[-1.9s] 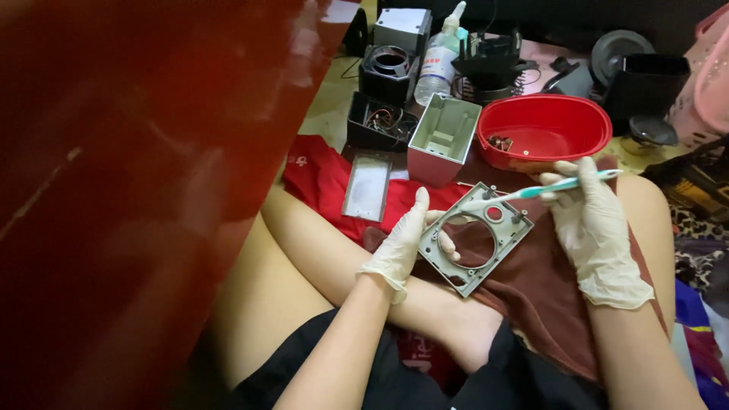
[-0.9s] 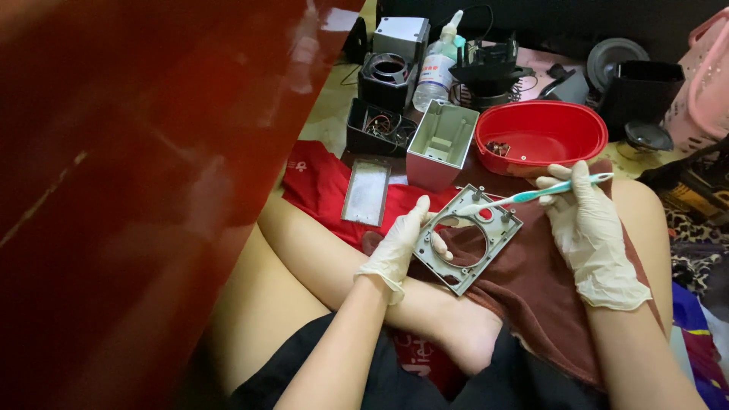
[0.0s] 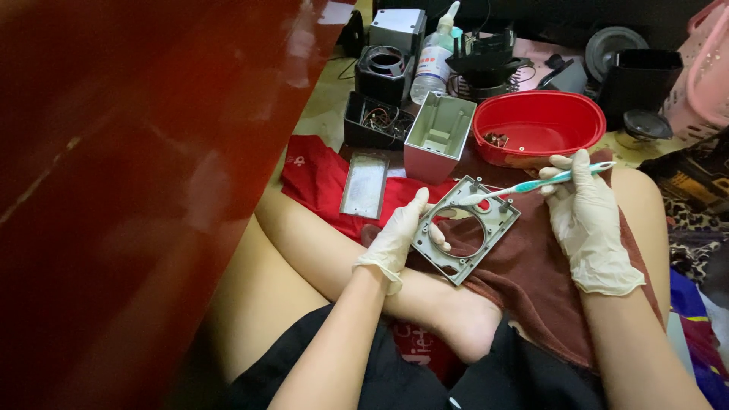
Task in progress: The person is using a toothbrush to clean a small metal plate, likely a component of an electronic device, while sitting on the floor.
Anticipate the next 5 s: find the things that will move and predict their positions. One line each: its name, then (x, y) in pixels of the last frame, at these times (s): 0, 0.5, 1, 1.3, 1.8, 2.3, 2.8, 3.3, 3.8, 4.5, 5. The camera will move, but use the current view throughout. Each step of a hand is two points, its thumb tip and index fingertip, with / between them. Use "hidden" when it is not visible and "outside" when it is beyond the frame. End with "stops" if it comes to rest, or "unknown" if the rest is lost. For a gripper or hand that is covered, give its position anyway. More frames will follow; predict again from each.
gray metal plate with round holes: (465, 230) (464, 229) (464, 229) (464, 229) (465, 231) (465, 229) (464, 232) (476, 241) (482, 236) (475, 224) (477, 220)
teal and white toothbrush: (534, 184) (535, 182) (535, 180) (533, 180) (534, 180) (552, 184) (558, 187) (552, 190) (554, 192) (558, 186) (587, 182)
left hand: (419, 188)/(449, 213) (419, 188)/(450, 214) (421, 187)/(449, 211) (421, 187)/(448, 214) (421, 189)/(446, 214) (423, 188)/(446, 218) (421, 189)/(444, 214) (451, 199)/(454, 231) (500, 258)/(469, 216) (475, 253)/(474, 199) (434, 185)/(471, 222)
right hand: (587, 152)/(560, 159) (588, 154)/(562, 160) (587, 151)/(560, 159) (584, 152)/(559, 160) (584, 154)/(560, 160) (601, 152)/(577, 157) (609, 157)/(588, 161) (591, 165)/(575, 159) (585, 166)/(575, 158) (615, 156)/(581, 161) (653, 160)/(616, 156)

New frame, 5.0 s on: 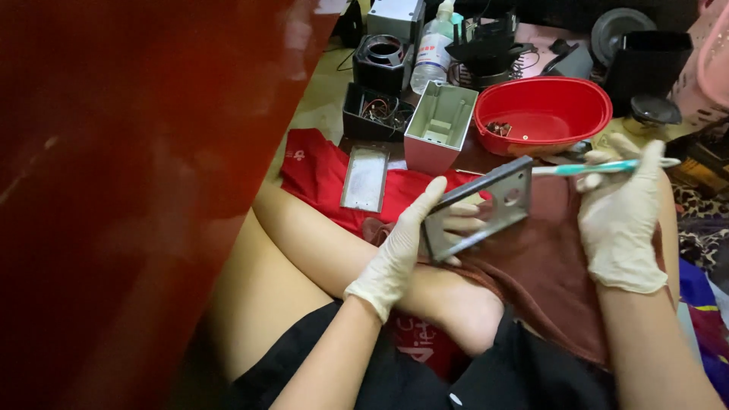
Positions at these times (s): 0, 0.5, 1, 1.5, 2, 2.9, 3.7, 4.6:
teal and white toothbrush: (592, 169) (544, 169) (532, 172) (530, 171) (526, 169) (544, 155) (543, 167) (538, 170)
left hand: (434, 177)/(472, 213) (424, 193)/(462, 214) (422, 194)/(456, 208) (421, 191)/(458, 212) (422, 194)/(458, 212) (437, 185)/(475, 205) (455, 227)/(465, 225) (454, 229)/(464, 229)
right hand: (662, 143)/(623, 140) (578, 142)/(563, 143) (566, 148)/(547, 148) (564, 146)/(545, 145) (561, 149)/(543, 149) (588, 142)/(573, 140) (574, 146)/(557, 152) (576, 144)/(561, 150)

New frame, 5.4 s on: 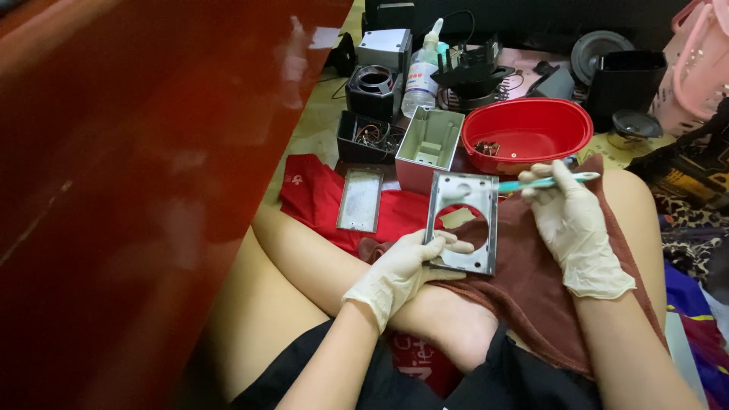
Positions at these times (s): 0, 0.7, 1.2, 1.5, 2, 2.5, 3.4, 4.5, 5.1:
gray metal plate with round holes: (461, 223) (450, 208) (443, 204) (440, 203) (444, 205) (440, 202) (447, 206) stops
teal and white toothbrush: (522, 184) (522, 182) (529, 180) (535, 169) (540, 172) (539, 176) (537, 171) stops
left hand: (441, 238)/(456, 237) (431, 225)/(441, 226) (422, 218)/(437, 221) (418, 216)/(433, 218) (422, 216)/(439, 219) (419, 217)/(435, 217) (423, 217)/(440, 219) stops
right hand: (561, 162)/(542, 167) (568, 158)/(546, 166) (576, 157)/(555, 167) (583, 157)/(556, 160) (591, 157)/(564, 160) (588, 157)/(562, 161) (585, 157)/(561, 157) (579, 156)/(554, 158) (580, 156)/(555, 155)

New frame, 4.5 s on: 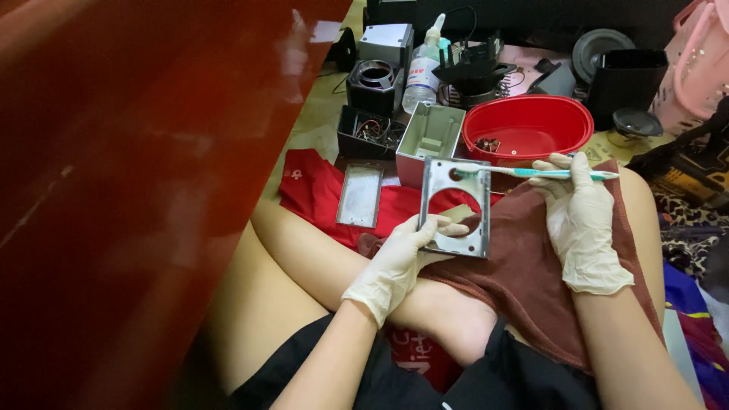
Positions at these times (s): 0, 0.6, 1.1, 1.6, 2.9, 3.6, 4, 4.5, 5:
gray metal plate with round holes: (456, 207) (451, 205) (445, 203) (461, 210) (460, 211) (437, 196) (426, 187) (422, 180) (421, 182)
teal and white toothbrush: (535, 172) (539, 170) (536, 169) (512, 182) (525, 173) (534, 175) (529, 181) (498, 196) (498, 192)
left hand: (431, 216)/(447, 223) (429, 213)/(447, 218) (423, 213)/(441, 216) (435, 220)/(454, 225) (436, 220)/(453, 226) (417, 212)/(433, 210) (412, 208)/(425, 199) (409, 204)/(422, 192) (408, 205)/(422, 192)
right hand: (584, 155)/(558, 157) (585, 155)/(559, 155) (582, 156)/(556, 156) (553, 160)/(530, 163) (569, 156)/(542, 161) (578, 158)/(555, 160) (573, 159)/(549, 163) (534, 171)/(510, 173) (537, 168)/(513, 170)

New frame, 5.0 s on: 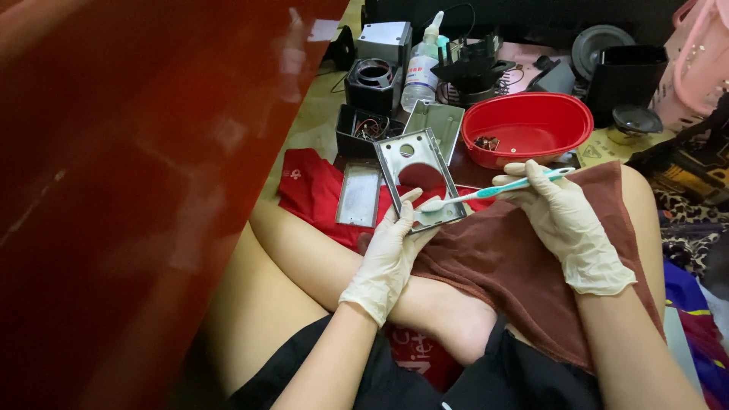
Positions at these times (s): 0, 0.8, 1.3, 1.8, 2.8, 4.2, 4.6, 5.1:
gray metal plate with round holes: (419, 180) (421, 180) (425, 183) (428, 187) (389, 192) stops
left hand: (406, 204)/(420, 190) (409, 198)/(418, 185) (411, 202)/(426, 191) (403, 197)/(428, 190) (423, 221)/(422, 207) stops
right hand: (536, 166)/(512, 168) (511, 171)/(498, 173) (518, 171)/(495, 179) (519, 172)/(496, 178) (521, 172)/(505, 173) (532, 166)/(523, 170) (517, 171)/(508, 173) (520, 172)/(511, 173)

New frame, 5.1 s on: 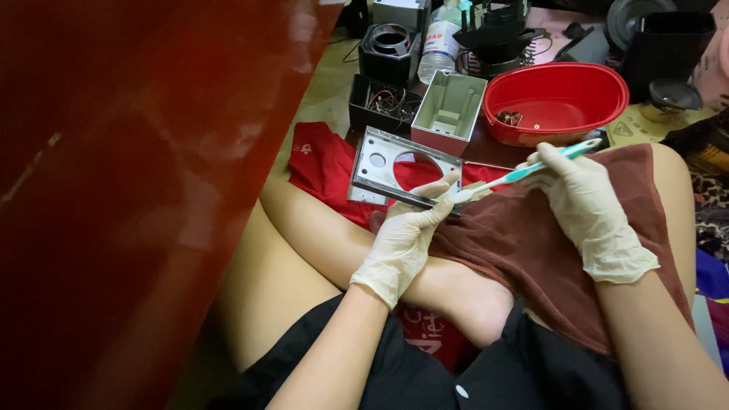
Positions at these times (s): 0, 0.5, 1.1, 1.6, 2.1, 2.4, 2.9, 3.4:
gray metal plate with round holes: (407, 170) (406, 170) (407, 173) (408, 172) (431, 153) (526, 55) (586, 23) outside
teal and white toothbrush: (524, 172) (523, 174) (530, 171) (531, 172) (542, 160) (640, 91) (727, 29) outside
left hand: (444, 203)/(444, 184) (443, 205)/(446, 185) (445, 207)/(446, 188) (446, 208)/(447, 188) (463, 198)/(472, 173) (525, 111)/(536, 78) (567, 47)/(572, 63) outside
right hand: (548, 152)/(538, 153) (548, 153)/(538, 155) (556, 148)/(544, 155) (554, 150)/(542, 152) (566, 135)/(552, 143) (697, 58)/(665, 76) outside outside

